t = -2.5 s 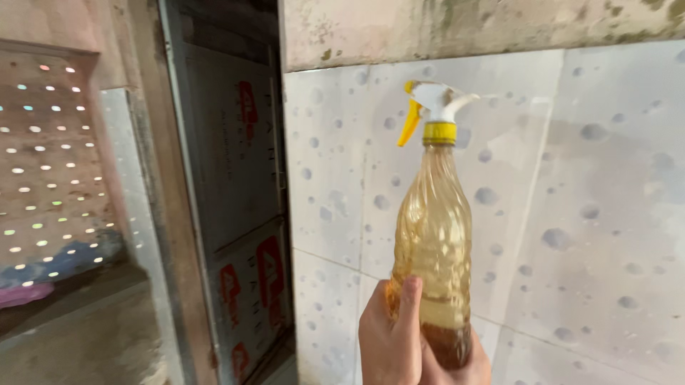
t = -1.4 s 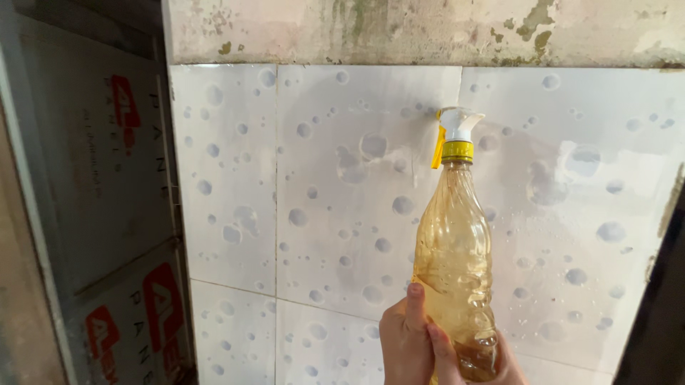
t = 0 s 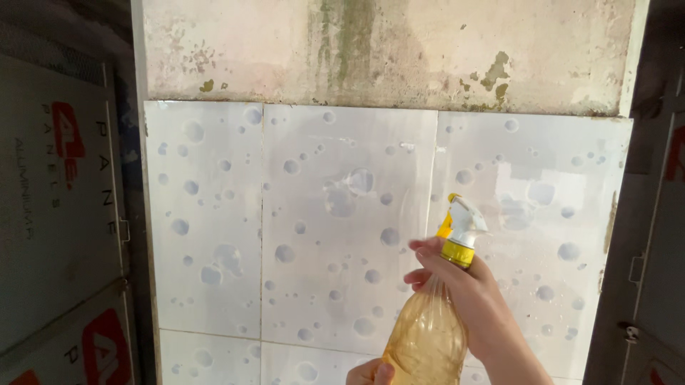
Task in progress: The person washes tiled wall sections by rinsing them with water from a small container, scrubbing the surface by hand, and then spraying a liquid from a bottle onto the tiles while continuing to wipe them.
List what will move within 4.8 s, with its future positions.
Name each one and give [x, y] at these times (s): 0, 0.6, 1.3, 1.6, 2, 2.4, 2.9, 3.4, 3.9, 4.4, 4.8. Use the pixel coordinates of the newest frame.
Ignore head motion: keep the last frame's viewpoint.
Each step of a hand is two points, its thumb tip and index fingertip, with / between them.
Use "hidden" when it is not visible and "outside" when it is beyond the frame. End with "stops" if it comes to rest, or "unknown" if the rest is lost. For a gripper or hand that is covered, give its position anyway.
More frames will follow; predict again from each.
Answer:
yellowish plastic spray bottle: [432, 321] [464, 302] [488, 292] [523, 299] [549, 307] [540, 313] [508, 321] [465, 322] [522, 322] [586, 354] [575, 365]
left hand: [392, 356]/[401, 359] [404, 255]/[390, 240] [438, 232]/[416, 180] [467, 217]/[455, 162] [467, 217]/[452, 166] [471, 227]/[457, 188] [438, 240]/[426, 198] [419, 275]/[406, 234] [563, 359]/[546, 322] [591, 364]/[568, 331] [573, 368]/[553, 333]
right hand: [423, 247]/[419, 243] [443, 234]/[449, 248] [455, 234]/[466, 244] [494, 232]/[506, 244] [528, 242]/[540, 257] [518, 253]/[535, 265] [480, 262]/[502, 277] [438, 257]/[456, 266] [475, 248]/[491, 257] [550, 277]/[564, 284] [544, 292]/[562, 298]

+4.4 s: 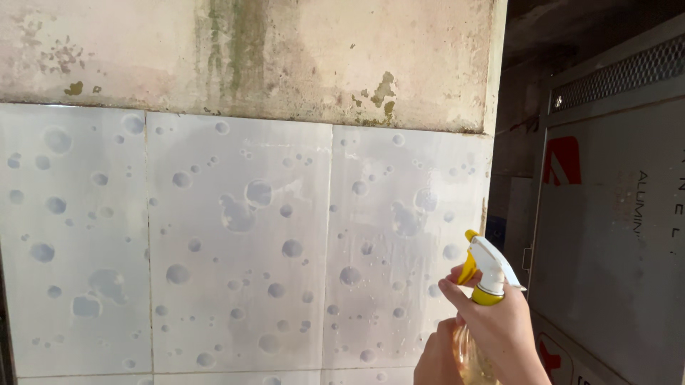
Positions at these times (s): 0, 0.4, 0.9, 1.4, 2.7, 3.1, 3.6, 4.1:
yellowish plastic spray bottle: [476, 344] [470, 356] [466, 360] [438, 353] [358, 327] [374, 337] [427, 345] [442, 354]
left hand: [482, 351]/[464, 324] [469, 358]/[454, 328] [479, 369]/[444, 331] [451, 346]/[417, 320] [382, 338]/[346, 293] [396, 350]/[366, 303] [449, 362]/[418, 316] [462, 371]/[433, 323]
right hand: [443, 281]/[455, 286] [441, 295]/[455, 298] [443, 298]/[454, 306] [405, 288]/[418, 293] [318, 254]/[333, 239] [340, 264]/[354, 256] [398, 272]/[406, 282] [413, 279]/[423, 288]

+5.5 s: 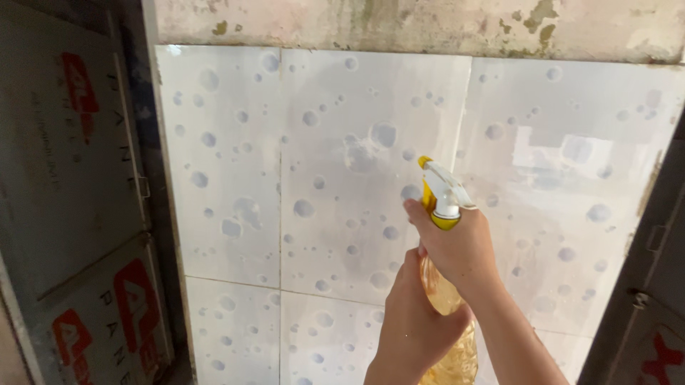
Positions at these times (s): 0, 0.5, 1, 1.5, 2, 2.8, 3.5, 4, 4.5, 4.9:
yellowish plastic spray bottle: [442, 287] [450, 274] [419, 259] [375, 253] [352, 250] [325, 256] [298, 257] [297, 265] [288, 272] [279, 276]
left hand: [466, 302]/[432, 249] [474, 293]/[441, 238] [438, 279]/[414, 230] [395, 266]/[375, 220] [371, 255]/[345, 207] [351, 260]/[325, 229] [322, 257]/[295, 228] [327, 261]/[295, 238] [321, 264]/[291, 244] [309, 268]/[282, 250]
right hand: [408, 203]/[416, 208] [427, 193]/[432, 207] [400, 181]/[410, 188] [347, 174]/[357, 179] [326, 178]/[338, 187] [284, 193]/[301, 184] [256, 202]/[275, 209] [254, 214]/[272, 208] [244, 225]/[265, 221] [230, 235]/[251, 237]

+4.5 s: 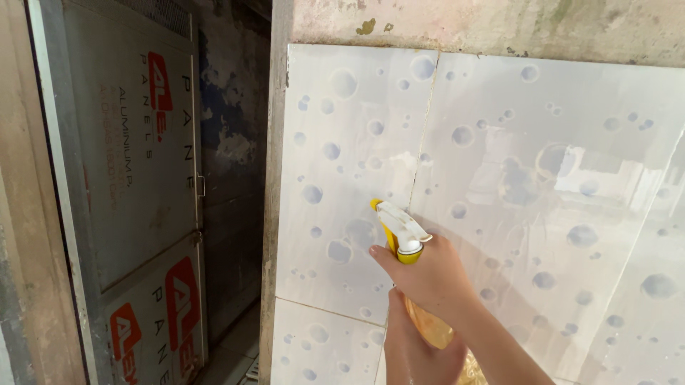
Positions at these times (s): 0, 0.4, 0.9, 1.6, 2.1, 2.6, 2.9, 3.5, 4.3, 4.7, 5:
yellowish plastic spray bottle: [428, 319] [414, 322] [416, 325] [453, 334] [472, 333] [500, 349] [535, 363] outside outside outside outside
left hand: [468, 313]/[424, 281] [450, 315]/[409, 287] [450, 318]/[409, 291] [486, 335]/[443, 291] [505, 341]/[459, 296] [539, 311]/[468, 262] [592, 306]/[539, 273] [670, 351]/[626, 324] outside/[678, 364] outside outside
right hand: [374, 252]/[392, 249] [355, 264]/[374, 266] [364, 259]/[379, 252] [402, 266]/[418, 272] [432, 265]/[441, 265] [491, 271]/[491, 278] [530, 289]/[543, 282] [590, 311]/[599, 317] [673, 358]/[647, 341] outside outside

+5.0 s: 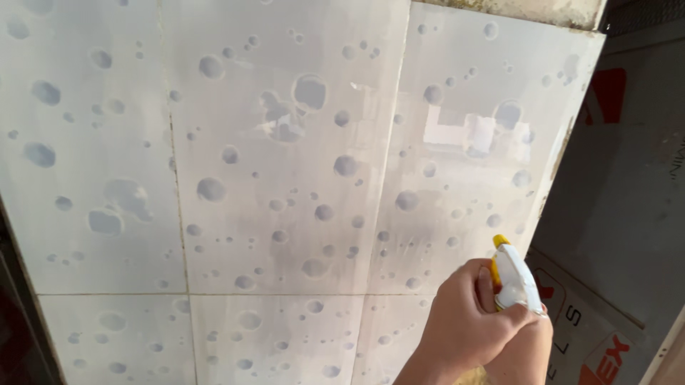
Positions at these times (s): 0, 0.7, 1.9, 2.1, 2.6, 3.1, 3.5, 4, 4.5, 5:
yellowish plastic spray bottle: [487, 355] [506, 367] [493, 361] [490, 357] [481, 361] [437, 353] [400, 360] [368, 359] [336, 378] outside
left hand: [530, 308]/[505, 282] [543, 322]/[519, 303] [535, 310]/[507, 304] [528, 304]/[503, 287] [516, 304]/[490, 285] [471, 292]/[450, 274] [431, 293]/[411, 280] [396, 287]/[380, 275] [346, 295]/[339, 280] [326, 311]/[319, 304]
right hand: [488, 278]/[489, 268] [497, 303]/[500, 301] [500, 280]/[497, 277] [484, 283]/[488, 289] [476, 278]/[478, 284] [425, 274]/[428, 282] [408, 273]/[394, 270] [383, 265]/[369, 262] [304, 284]/[322, 299] [298, 316]/[317, 327]

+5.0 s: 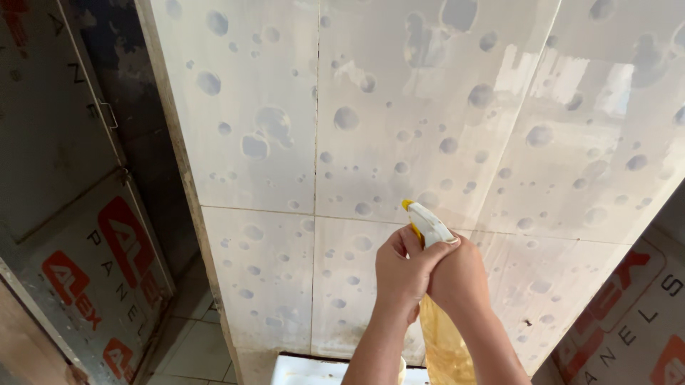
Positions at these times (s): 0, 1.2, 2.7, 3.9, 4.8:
yellowish plastic spray bottle: [441, 310] [525, 245] [416, 235] [357, 208] [304, 193]
left hand: [449, 239]/[436, 233] [336, 226]/[344, 222] [436, 278]/[417, 209] [355, 252]/[336, 172] [276, 219]/[280, 159]
right hand: [411, 243]/[427, 257] [410, 206]/[437, 196] [408, 174]/[413, 155] [405, 124]/[408, 124] [417, 98]/[400, 130]

